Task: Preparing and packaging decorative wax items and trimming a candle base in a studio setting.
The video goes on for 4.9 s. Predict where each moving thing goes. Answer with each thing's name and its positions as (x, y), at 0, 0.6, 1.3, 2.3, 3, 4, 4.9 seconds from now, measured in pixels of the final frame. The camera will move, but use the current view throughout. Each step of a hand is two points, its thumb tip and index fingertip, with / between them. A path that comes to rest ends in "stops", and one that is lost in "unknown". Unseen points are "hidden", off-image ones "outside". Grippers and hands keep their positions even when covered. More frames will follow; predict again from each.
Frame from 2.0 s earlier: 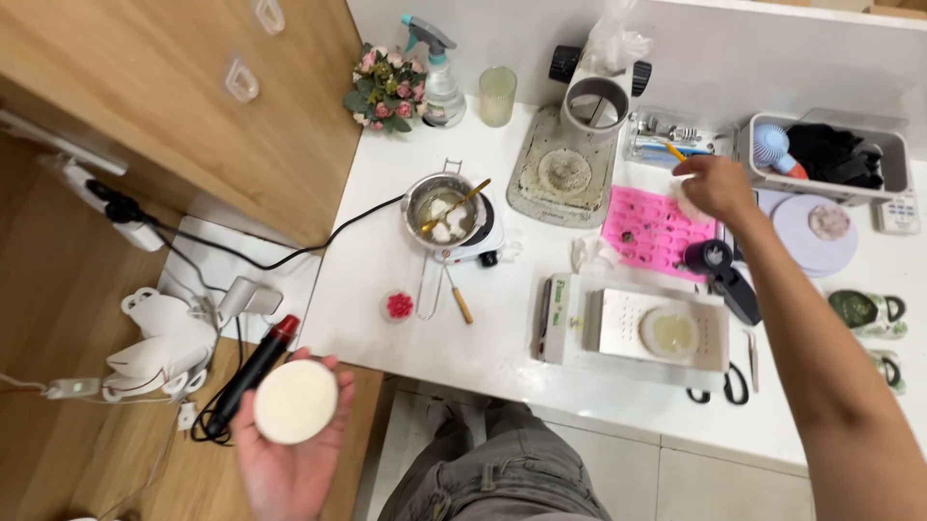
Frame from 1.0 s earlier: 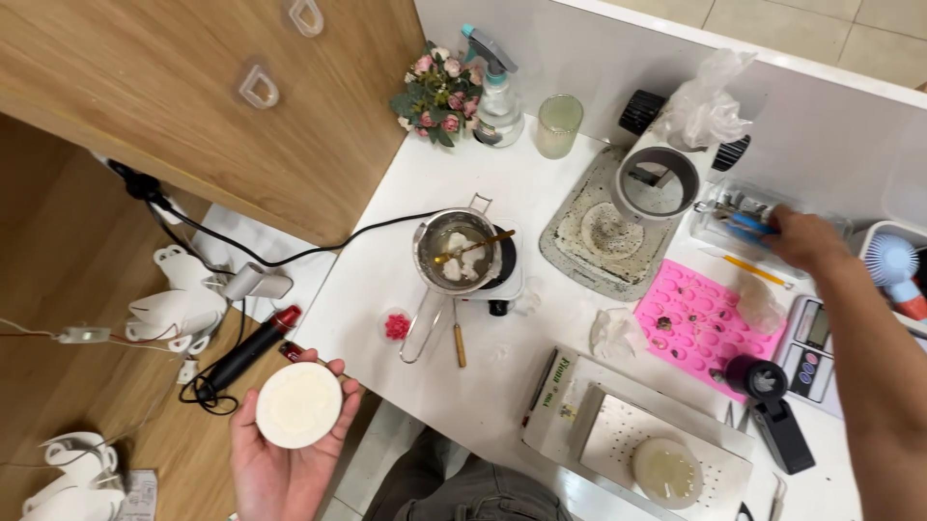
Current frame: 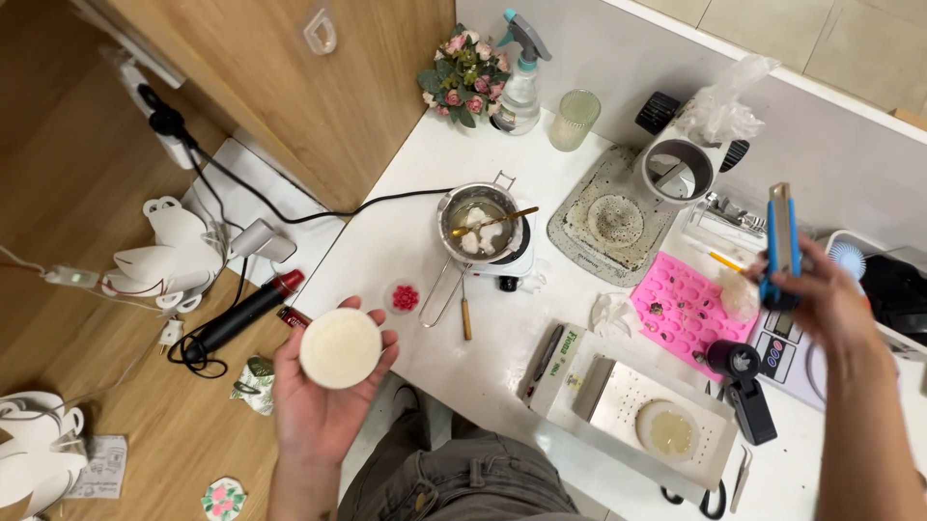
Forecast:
round white wax disc in mold: (340, 347) (298, 358) (251, 383) (252, 434) (247, 428) (251, 421) (278, 442)
blue utility knife: (782, 249) (373, 412) outside outside outside outside outside
left hand: (298, 326)/(354, 301) (247, 330)/(321, 308) (201, 342)/(276, 322) (209, 389)/(264, 379) (201, 384)/(262, 371) (207, 380)/(265, 367) (229, 387)/(323, 395)
right hand: (772, 278)/(776, 235) (445, 417)/(459, 332) (408, 520)/(424, 487) outside outside outside outside

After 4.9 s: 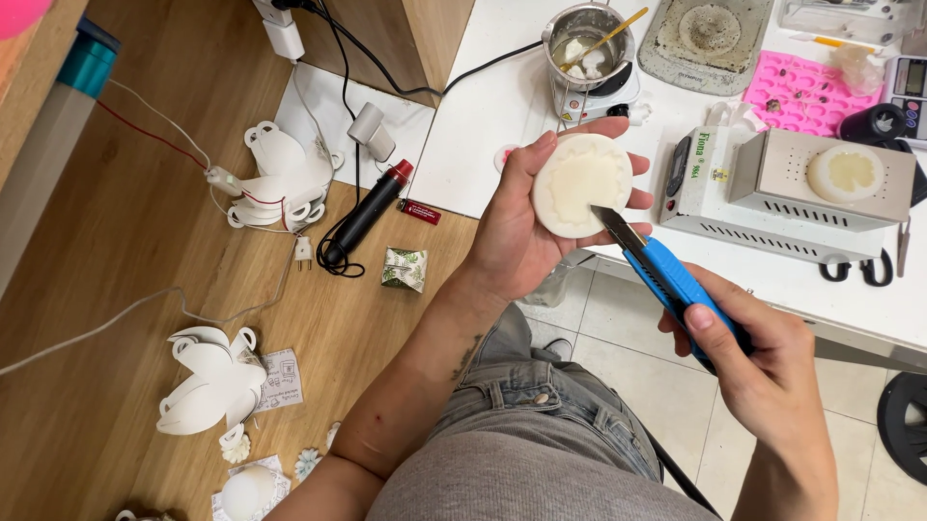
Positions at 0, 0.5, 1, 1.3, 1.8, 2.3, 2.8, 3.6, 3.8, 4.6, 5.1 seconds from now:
round white wax disc in mold: (582, 185) (588, 181) (588, 159) (590, 127) (593, 56) (610, 27) (600, 20) (610, 18) (612, 18) (610, 12) (600, 5)
blue utility knife: (676, 289) (677, 287) (680, 261) (678, 217) (700, 127) outside (671, 102) (670, 104) (670, 103) (681, 84) (667, 75)
left hand: (538, 131)/(620, 127) (545, 128)/(625, 127) (543, 117)/(616, 100) (548, 89)/(608, 74) (550, 25)/(601, 10) outside outside outside outside outside outside
right hand: (689, 310)/(677, 270) (696, 308)/(678, 268) (678, 284)/(678, 239) (674, 237)/(680, 192) (688, 151)/(696, 118) (661, 39)/(684, 9) (686, 89)/(666, 111) (685, 90)/(661, 108) (685, 89)/(662, 108) (687, 82)/(672, 95) (663, 84)/(670, 67)

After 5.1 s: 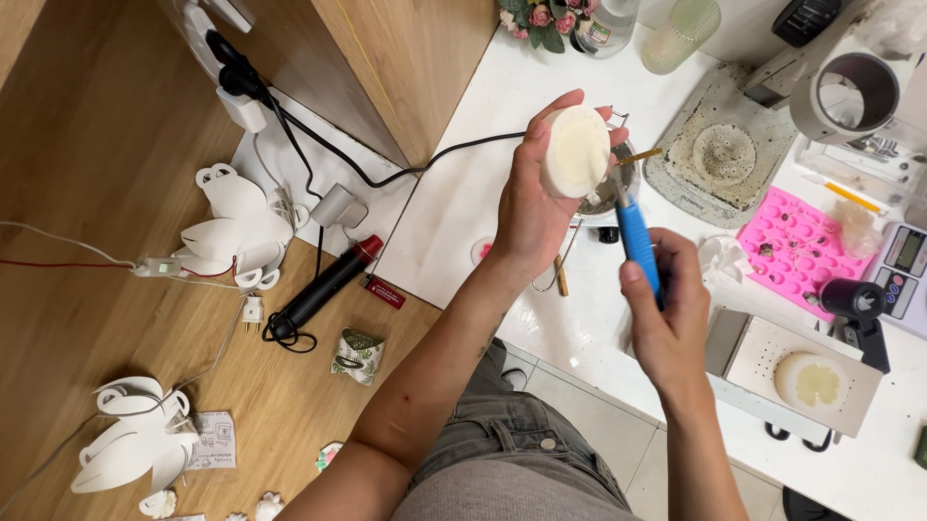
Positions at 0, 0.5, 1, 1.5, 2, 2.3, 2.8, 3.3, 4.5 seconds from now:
round white wax disc in mold: (577, 151) (577, 154) (579, 156) (578, 153) (577, 155) (576, 156) (578, 156) (577, 153) (407, 189)
blue utility knife: (637, 249) (626, 249) (629, 252) (622, 253) (619, 251) (618, 251) (624, 248) (618, 245) (629, 258)
left hand: (539, 123)/(583, 92) (539, 128)/(588, 100) (542, 128)/(593, 103) (554, 139)/(579, 94) (554, 142)/(576, 96) (557, 143)/(576, 99) (555, 142)/(575, 99) (552, 140)/(574, 96) (375, 164)/(410, 159)
right hand: (630, 262)/(644, 236) (607, 269)/(638, 240) (608, 272)/(640, 244) (607, 271)/(626, 248) (603, 269)/(622, 247) (605, 269)/(623, 248) (608, 267)/(625, 247) (603, 265)/(622, 244) (648, 242)/(611, 252)

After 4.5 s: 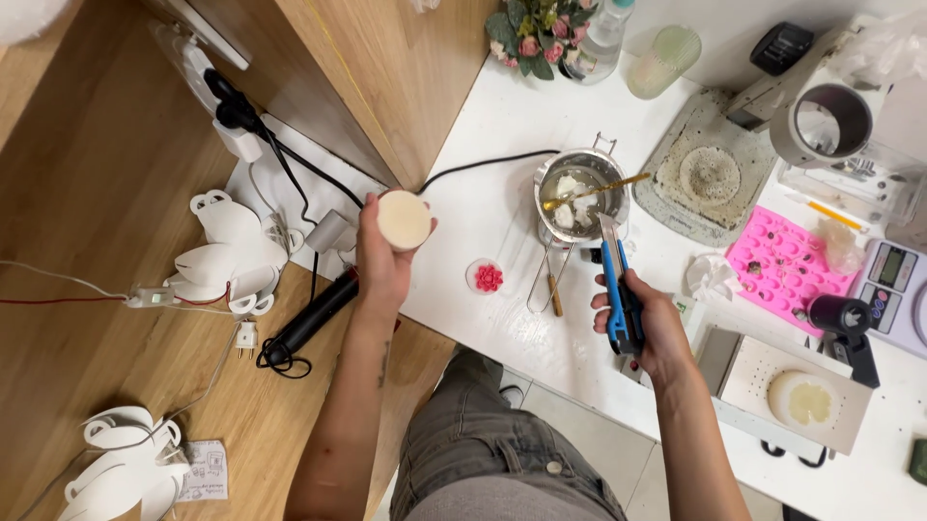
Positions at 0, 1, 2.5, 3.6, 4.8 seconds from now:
round white wax disc in mold: (403, 220) (415, 227) (551, 518) (428, 493) (415, 478)
blue utility knife: (618, 285) (622, 310) (585, 365) stops
left hand: (372, 197)/(406, 191) (383, 202)/(416, 195) (517, 488)/(579, 452) (375, 464)/(444, 434) (353, 504)/(385, 406)
right hand: (636, 270)/(601, 279) (625, 310)/(606, 309) outside/(577, 517) (547, 463)/(556, 429) (445, 479)/(443, 444)

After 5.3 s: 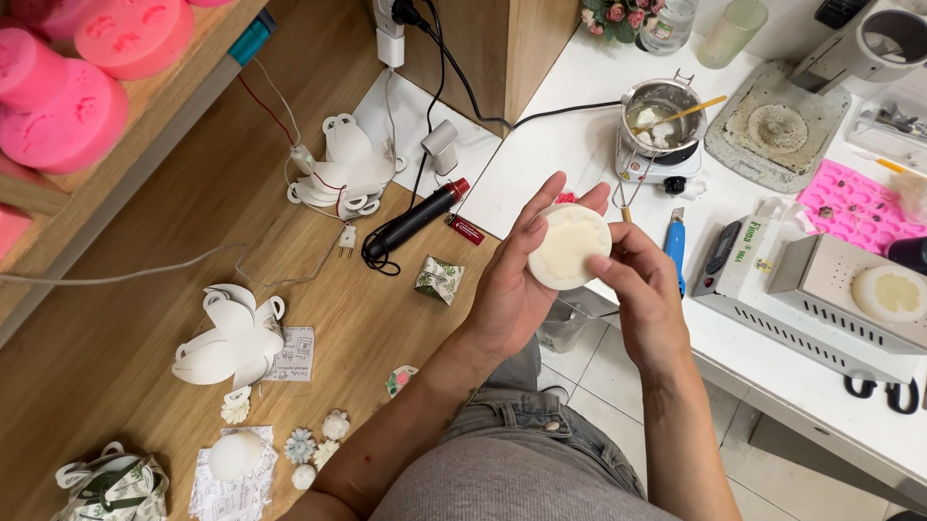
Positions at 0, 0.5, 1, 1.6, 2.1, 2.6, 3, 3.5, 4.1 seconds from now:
round white wax disc in mold: (568, 246) (581, 242) (604, 243) (600, 255) (587, 273) (571, 266) (548, 243) (572, 256) (577, 254)
left hand: (535, 219)/(563, 174) (551, 222)/(569, 177) (582, 263)/(582, 250) (577, 259)/(582, 244) (576, 251)/(580, 258) (560, 239)/(572, 238) (535, 222)/(561, 222) (559, 242)/(573, 233) (561, 243)/(577, 231)
right hand: (593, 262)/(586, 243) (578, 269)/(590, 231) (611, 269)/(623, 227) (617, 278)/(621, 236) (612, 283)/(605, 251) (607, 276)/(600, 241) (626, 264)/(615, 238) (619, 257)/(607, 239) (630, 252)/(615, 239)

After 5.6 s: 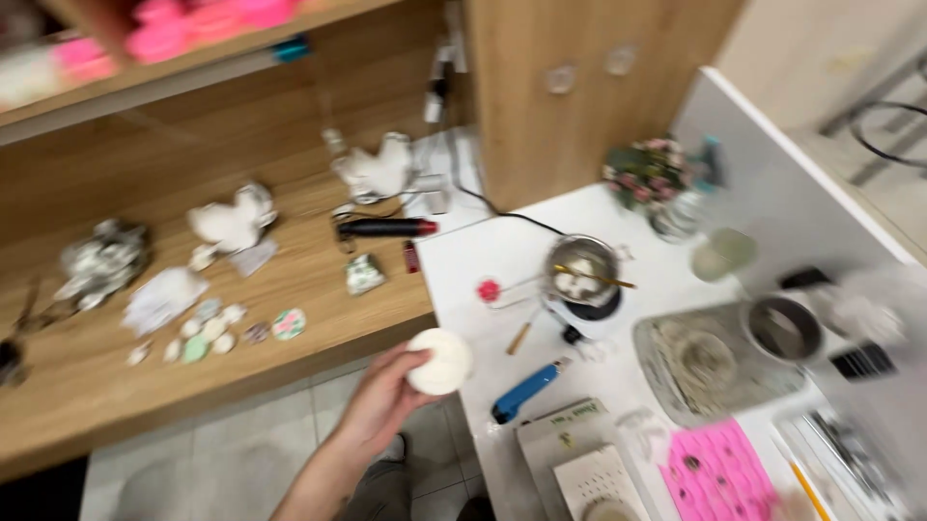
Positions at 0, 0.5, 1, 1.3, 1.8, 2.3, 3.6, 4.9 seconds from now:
round white wax disc in mold: (439, 360) (463, 351) (349, 282) (326, 278) (310, 274) (298, 272) (305, 263) (305, 278)
clear plastic sheet: hidden hidden (537, 440) (373, 336) (351, 326) (344, 330) (345, 314) (341, 320)
left hand: (418, 352)/(432, 343) (443, 338)/(465, 330) (329, 261)/(368, 273) (313, 245)/(349, 263) (308, 244)/(333, 266) (297, 239)/(320, 264) (301, 231)/(324, 253) (303, 245)/(329, 271)

